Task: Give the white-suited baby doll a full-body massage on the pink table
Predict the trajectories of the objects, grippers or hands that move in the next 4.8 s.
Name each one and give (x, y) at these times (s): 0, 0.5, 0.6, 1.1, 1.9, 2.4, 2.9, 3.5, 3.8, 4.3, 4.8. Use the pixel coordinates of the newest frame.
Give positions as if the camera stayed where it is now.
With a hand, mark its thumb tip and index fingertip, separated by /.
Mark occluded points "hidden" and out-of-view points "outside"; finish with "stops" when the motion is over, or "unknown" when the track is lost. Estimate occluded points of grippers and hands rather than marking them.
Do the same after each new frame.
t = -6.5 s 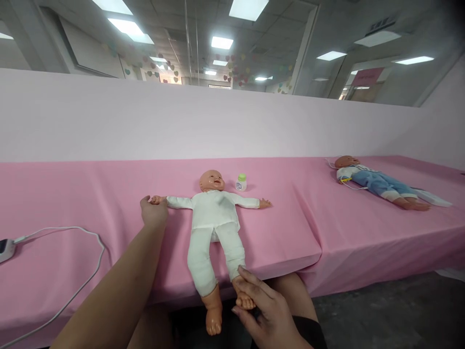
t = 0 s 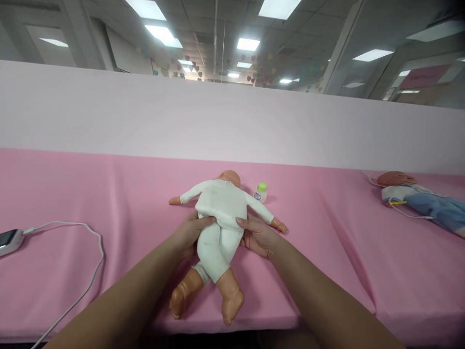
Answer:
right hand: (234, 217)/(226, 207) (239, 217)/(234, 206) (237, 222)/(234, 211) (240, 224)/(237, 215) (233, 232)/(226, 222) (232, 238)/(224, 228) (221, 239)/(218, 223) (221, 241)/(222, 232) (221, 242)/(220, 230) (225, 232)/(225, 217) (221, 237)/(225, 214)

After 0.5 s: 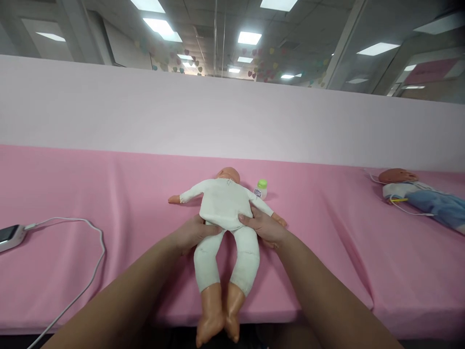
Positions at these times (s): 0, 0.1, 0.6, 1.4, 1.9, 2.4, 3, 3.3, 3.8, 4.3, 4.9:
right hand: (238, 214)/(234, 203) (236, 218)/(234, 208) (240, 221)/(236, 212) (233, 228)/(225, 219) (231, 234)/(223, 224) (221, 235)/(218, 219) (221, 237)/(222, 228) (221, 238)/(220, 226) (224, 228)/(224, 214) stops

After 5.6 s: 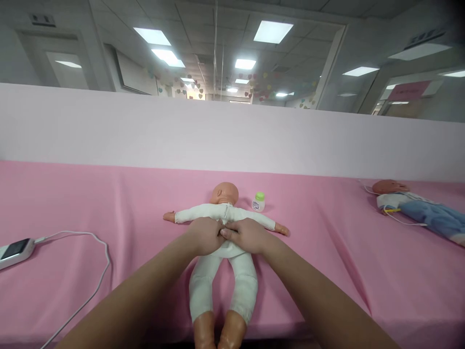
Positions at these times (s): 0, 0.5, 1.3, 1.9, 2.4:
left hand: (224, 233)/(222, 237) (227, 229)/(228, 212) (231, 233)/(228, 212) (229, 238)/(227, 209) (228, 238)/(227, 205)
right hand: (222, 232)/(224, 238) (232, 230)/(229, 212) (231, 231)/(230, 209) (228, 235)/(229, 207) (227, 237)/(232, 205)

